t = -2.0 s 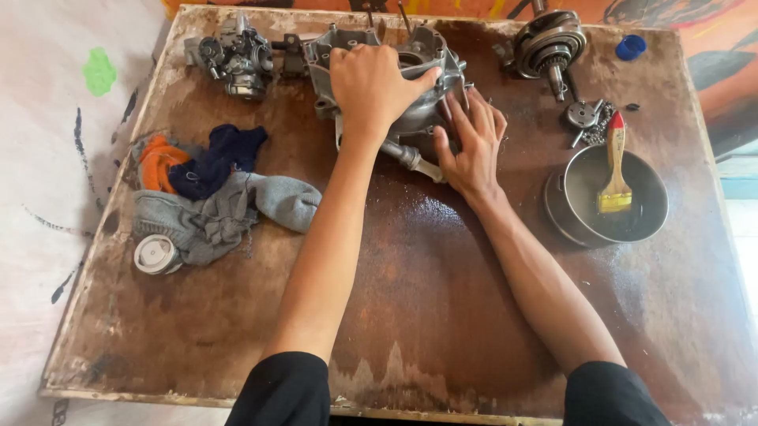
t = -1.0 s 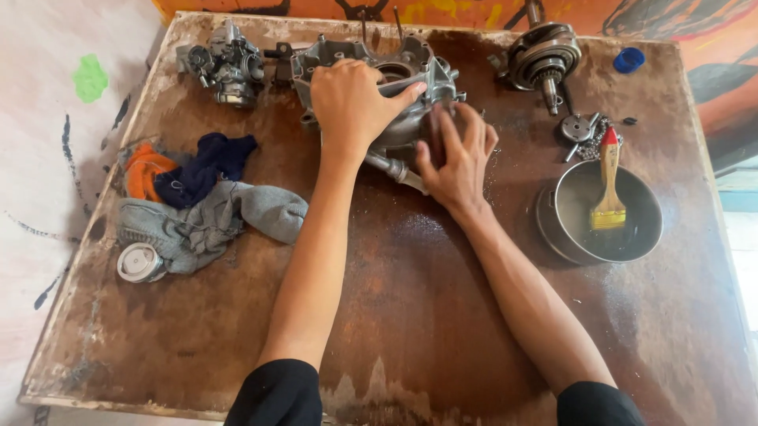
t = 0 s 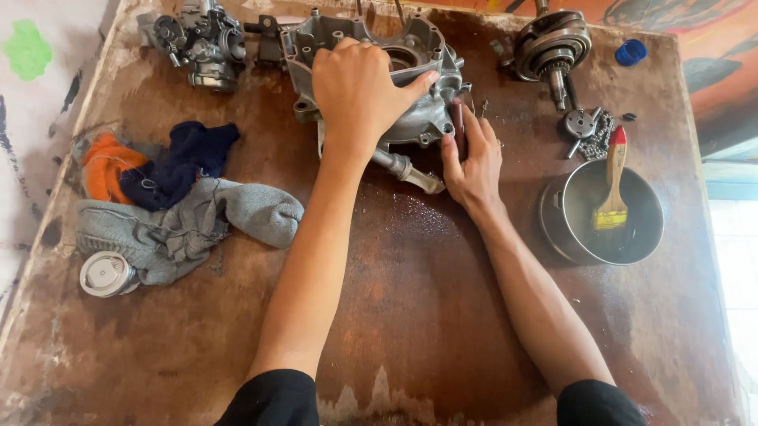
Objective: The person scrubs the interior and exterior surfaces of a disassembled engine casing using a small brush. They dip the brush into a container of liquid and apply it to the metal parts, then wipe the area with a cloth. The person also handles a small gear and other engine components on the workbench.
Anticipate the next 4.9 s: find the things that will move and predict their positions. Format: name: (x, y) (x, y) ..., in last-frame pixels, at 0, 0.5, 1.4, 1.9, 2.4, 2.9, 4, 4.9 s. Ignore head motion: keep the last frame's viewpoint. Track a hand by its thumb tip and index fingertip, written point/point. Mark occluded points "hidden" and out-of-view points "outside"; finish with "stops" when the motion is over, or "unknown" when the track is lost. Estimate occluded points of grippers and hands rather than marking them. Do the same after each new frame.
silver engine crankcase half: (381, 80) (379, 83) (371, 86) (369, 81) (365, 81) (377, 85) stops
folded reddish-brown sandpaper: (459, 123) (464, 118) (456, 71) (461, 51) (462, 55) (468, 55) (466, 40) (469, 37)
right hand: (447, 135)/(461, 101) (459, 143)/(463, 99) (452, 86)/(450, 77) (471, 64)/(494, 1) (452, 63)/(458, 63) (456, 62)/(476, 57) (461, 54)/(476, 37) (463, 53)/(488, 49)

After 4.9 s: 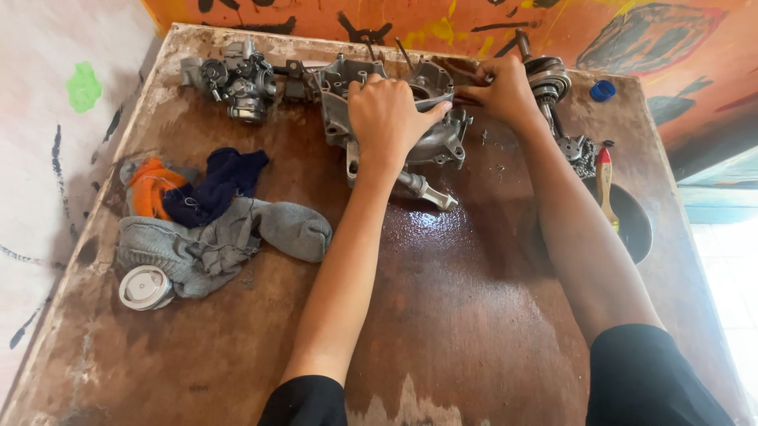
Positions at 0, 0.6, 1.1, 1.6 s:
silver engine crankcase half: (392, 111) (391, 116) (392, 127) hidden
folded reddish-brown sandpaper: (465, 77) (469, 113) (457, 153) (423, 199)
left hand: (448, 110)/(392, 115) (445, 108)/(390, 118) (420, 117)/(366, 102) unknown
right hand: (461, 90)/(482, 87) (467, 120)/(468, 129) (462, 162)/(465, 167) (432, 201)/(433, 208)

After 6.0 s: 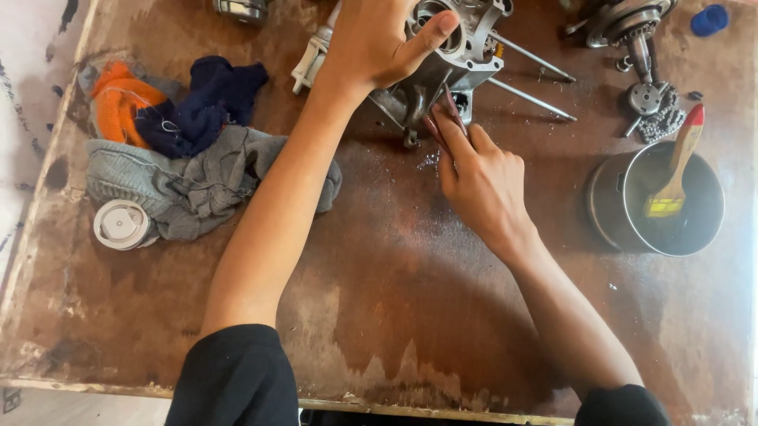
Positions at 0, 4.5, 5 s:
folded reddish-brown sandpaper: (445, 116) (464, 76) (452, 103)
right hand: (446, 155)/(440, 114) (442, 134)/(439, 98) (440, 147)/(436, 102)

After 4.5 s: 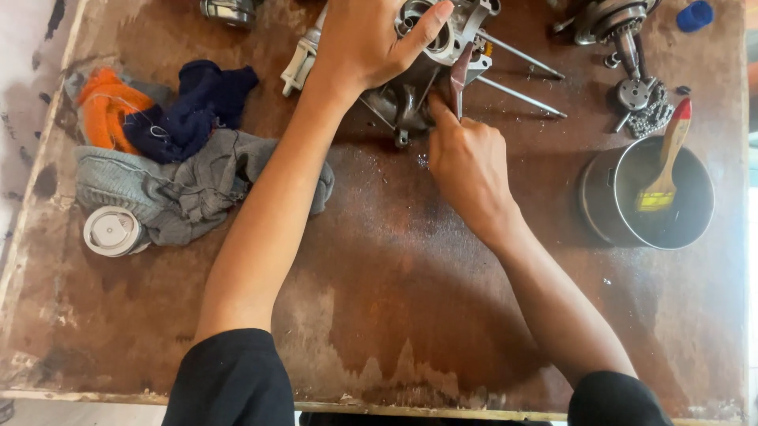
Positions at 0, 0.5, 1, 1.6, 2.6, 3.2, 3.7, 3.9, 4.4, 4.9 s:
silver engine crankcase half: hidden hidden (420, 45) (420, 47) (422, 44) (416, 45) (411, 41) (414, 40) (423, 37) (432, 77)
folded reddish-brown sandpaper: (459, 78) (449, 105) (451, 99) (448, 106) (549, 2) outside outside outside outside (520, 32)
right hand: (439, 135)/(435, 100) (437, 148)/(433, 104) (444, 142)/(437, 96) (447, 142)/(436, 101) (523, 51)/(510, 31) (476, 31)/(457, 18) (470, 21)/(455, 17) (460, 22)/(450, 18) (487, 12)/outside (494, 91)/(490, 31)

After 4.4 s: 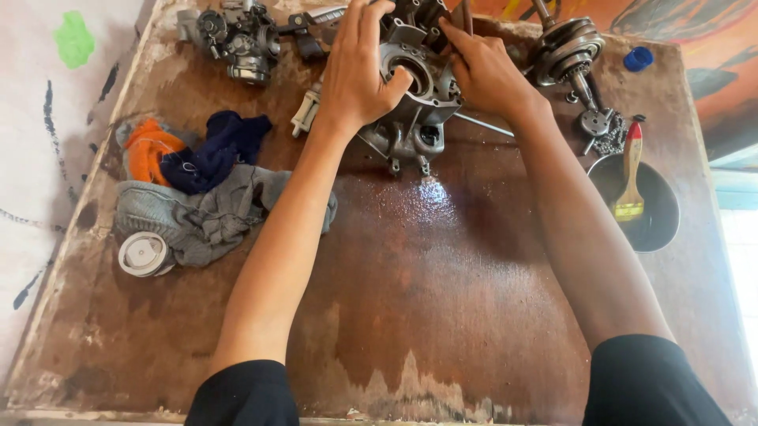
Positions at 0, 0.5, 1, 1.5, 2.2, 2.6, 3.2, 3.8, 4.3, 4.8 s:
silver engine crankcase half: (403, 78) (412, 108) (409, 131) (410, 132) (409, 137) (407, 135) (409, 139) (397, 133) stops
folded reddish-brown sandpaper: (462, 19) (479, 67) (652, 180) (600, 209) (615, 199) hidden hidden (407, 169) (414, 166) (404, 161)
left hand: (401, 66)/(388, 1) (380, 90)/(388, 18) (363, 102)/(357, 82) (361, 101)/(354, 91) (363, 113)/(359, 97) (363, 115)/(355, 105) (367, 115)/(358, 103) (359, 115)/(351, 98) stops
right hand: (455, 56)/(442, 16) (465, 115)/(455, 68) (645, 202)/(648, 169) (601, 216)/(613, 207) (600, 211)/(619, 203) (622, 221)/(615, 215) (603, 200)/(601, 187) (410, 184)/(385, 174) (419, 178)/(385, 174) (406, 180)/(378, 174)

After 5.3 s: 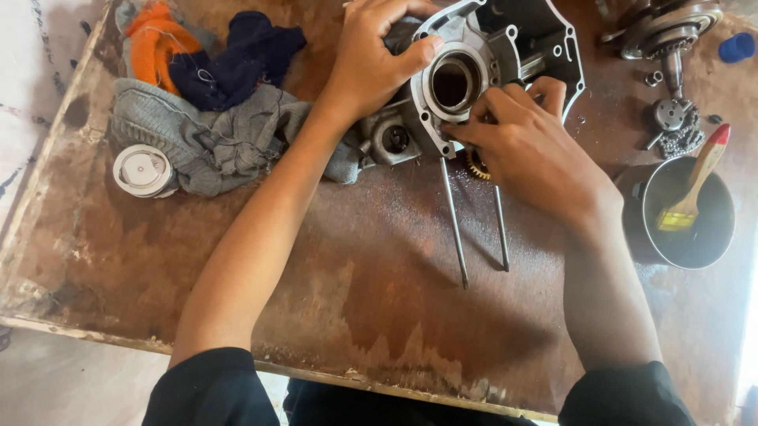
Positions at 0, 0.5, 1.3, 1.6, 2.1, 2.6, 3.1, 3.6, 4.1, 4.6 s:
silver engine crankcase half: (474, 80) (477, 86) (509, 101) (528, 107) (528, 100) stops
folded reddish-brown sandpaper: (480, 154) (487, 189) (523, 187) (543, 157) (545, 141) (534, 134) (516, 166) (539, 140) (517, 158) (541, 137)
left hand: (438, 45)/(429, 15) (440, 47)/(421, 37) (475, 62)/(464, 35) (500, 126)/(505, 72) (497, 155)/(484, 143) (496, 154)/(481, 145) stops
right hand: (476, 140)/(446, 126) (491, 201)/(481, 165) (510, 195)/(523, 184) (542, 169)/(558, 150) (536, 162)/(547, 144) (529, 177)/(549, 137) (522, 187)/(540, 164) (530, 182)/(542, 154) (523, 186)/(532, 162) (532, 173)/(543, 148)

